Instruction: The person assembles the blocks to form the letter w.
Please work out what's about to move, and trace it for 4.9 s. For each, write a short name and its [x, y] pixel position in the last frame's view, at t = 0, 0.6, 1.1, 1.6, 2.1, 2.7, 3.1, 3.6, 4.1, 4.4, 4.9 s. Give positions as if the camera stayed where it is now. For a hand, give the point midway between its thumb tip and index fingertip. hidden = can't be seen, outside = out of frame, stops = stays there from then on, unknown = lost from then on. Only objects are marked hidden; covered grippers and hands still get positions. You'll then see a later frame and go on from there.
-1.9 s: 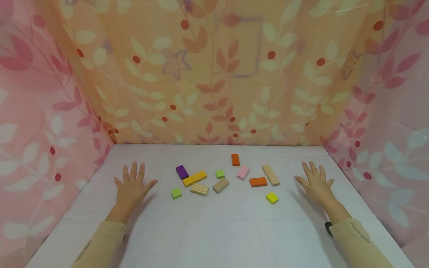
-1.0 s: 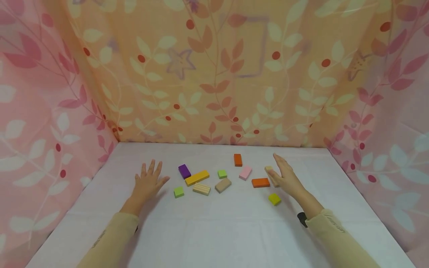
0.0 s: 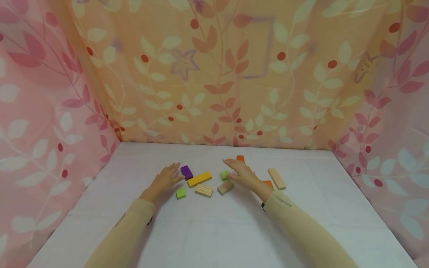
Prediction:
purple block: [186, 172] [186, 172] [185, 173] [179, 175] [178, 177] [163, 181] [167, 185] stops
long yellow block: [199, 179] [199, 179] [198, 180] [199, 179] [200, 179] [201, 177] [201, 176] [193, 192] [184, 206] [180, 210] [180, 212]
left hand: [179, 170] [187, 173] [185, 173] [175, 176] [176, 178] [163, 184] stops
right hand: [224, 169] [206, 174] [203, 179] [204, 181] [205, 182] [205, 180] [205, 180] [196, 199] [186, 213] [185, 223] [182, 219]

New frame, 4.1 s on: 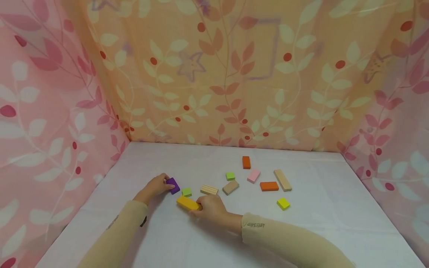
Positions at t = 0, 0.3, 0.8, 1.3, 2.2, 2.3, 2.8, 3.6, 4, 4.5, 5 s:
small green block: [186, 192] [186, 192] [186, 192] [186, 192] [186, 192] [186, 192] [186, 192] [194, 199] [197, 213] stops
left hand: [169, 185] [169, 185] [169, 185] [172, 186] [173, 185] [173, 185] [175, 188] [176, 188] [179, 187] stops
right hand: [191, 211] [190, 221] [187, 218] [182, 213] [183, 212] [183, 213] [187, 193] [193, 202] [196, 215] [196, 217] [195, 219]

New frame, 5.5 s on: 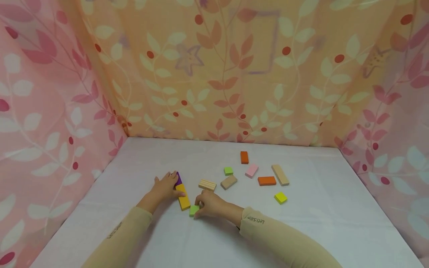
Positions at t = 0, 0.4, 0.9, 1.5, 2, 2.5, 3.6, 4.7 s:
striped wooden block: [207, 185] [207, 185] [207, 185] [207, 185] [206, 188] [204, 183] [205, 194] [205, 197]
right hand: [193, 215] [199, 202] [208, 185] [208, 188] [207, 190] [205, 184] [203, 190] [203, 197]

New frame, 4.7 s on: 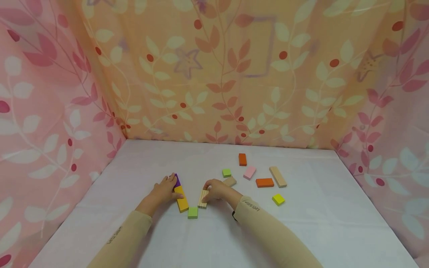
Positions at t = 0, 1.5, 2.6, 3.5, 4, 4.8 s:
short plain wooden block: [229, 182] hidden [228, 183] [223, 178] [217, 176] [210, 181]
right hand: [202, 198] [211, 187] [229, 183] [224, 179] [219, 173] [211, 177]

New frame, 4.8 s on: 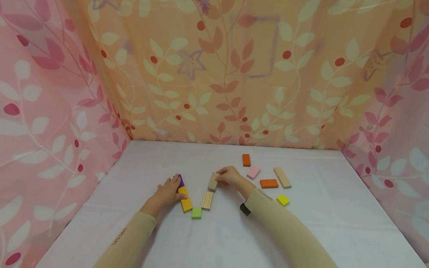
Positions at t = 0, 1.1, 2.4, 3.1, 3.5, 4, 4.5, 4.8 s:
right hand: [214, 178] [212, 182] [212, 182] [230, 173] [231, 174] [230, 175] [225, 176] [223, 177]

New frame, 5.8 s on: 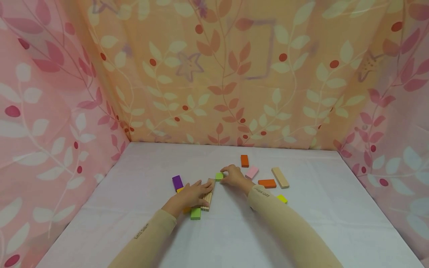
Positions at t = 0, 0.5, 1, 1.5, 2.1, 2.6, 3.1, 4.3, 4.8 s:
pink block: [252, 173] [252, 173] [252, 173] [252, 173] [252, 172] [251, 172] [250, 171] [233, 184] [228, 187]
right hand: [220, 178] [227, 175] [240, 172] [250, 169] [251, 176] [252, 175] [249, 172] [233, 184] [228, 188]

